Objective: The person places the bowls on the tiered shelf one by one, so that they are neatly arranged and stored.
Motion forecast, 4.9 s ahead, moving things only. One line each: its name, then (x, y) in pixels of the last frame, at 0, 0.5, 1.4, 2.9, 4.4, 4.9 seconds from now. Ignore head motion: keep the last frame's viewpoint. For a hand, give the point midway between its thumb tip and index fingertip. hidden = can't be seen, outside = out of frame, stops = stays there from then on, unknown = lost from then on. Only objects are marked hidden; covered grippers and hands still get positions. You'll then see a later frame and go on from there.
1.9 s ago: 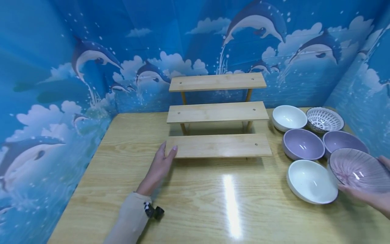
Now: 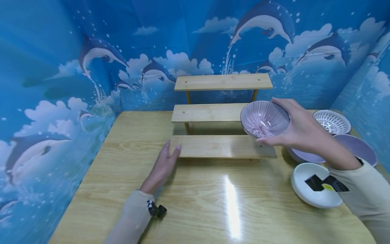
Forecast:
striped lilac bowl: (265, 121) (239, 106) (207, 83) (197, 72) stops
right hand: (265, 119) (239, 104) (209, 81) (199, 68) (198, 66) (204, 62)

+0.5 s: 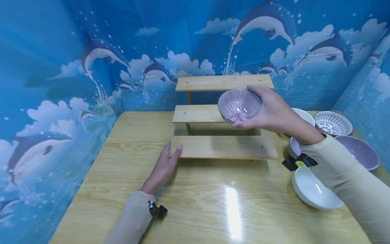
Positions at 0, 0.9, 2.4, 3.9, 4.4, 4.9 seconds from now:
striped lilac bowl: (240, 107) (209, 83) (199, 73) stops
right hand: (240, 105) (211, 81) (200, 68) (199, 67) (206, 63) (225, 70)

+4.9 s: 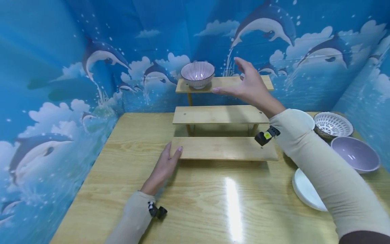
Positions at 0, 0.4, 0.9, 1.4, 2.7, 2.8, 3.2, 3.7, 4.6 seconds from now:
large white bowl: (310, 191) (310, 191) (310, 191) (310, 191) (310, 191) (310, 191) (320, 187) (318, 188) (313, 174)
right hand: (224, 71) (248, 90) (289, 119) (310, 143) (326, 187) (326, 187) (325, 187) (323, 188) (315, 177)

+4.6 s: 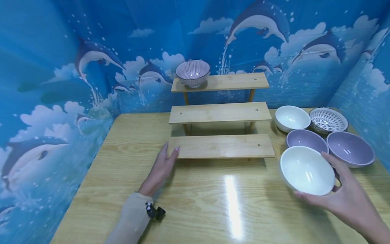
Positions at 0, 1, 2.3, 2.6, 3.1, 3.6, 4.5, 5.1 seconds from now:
large white bowl: (307, 171) (284, 118) (252, 77) (248, 76) (244, 72) (242, 70) stops
right hand: (311, 173) (287, 118) (254, 74) (249, 73) (246, 68) (246, 66) unknown

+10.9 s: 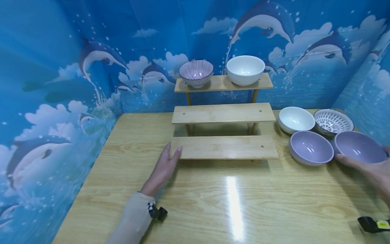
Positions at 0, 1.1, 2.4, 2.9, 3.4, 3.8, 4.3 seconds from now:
plain purple bowl: (360, 149) (353, 125) (260, 108) (233, 109) (216, 110) (208, 108) (199, 106)
right hand: (366, 152) (359, 125) (265, 107) (236, 108) (218, 109) (210, 108) (202, 105)

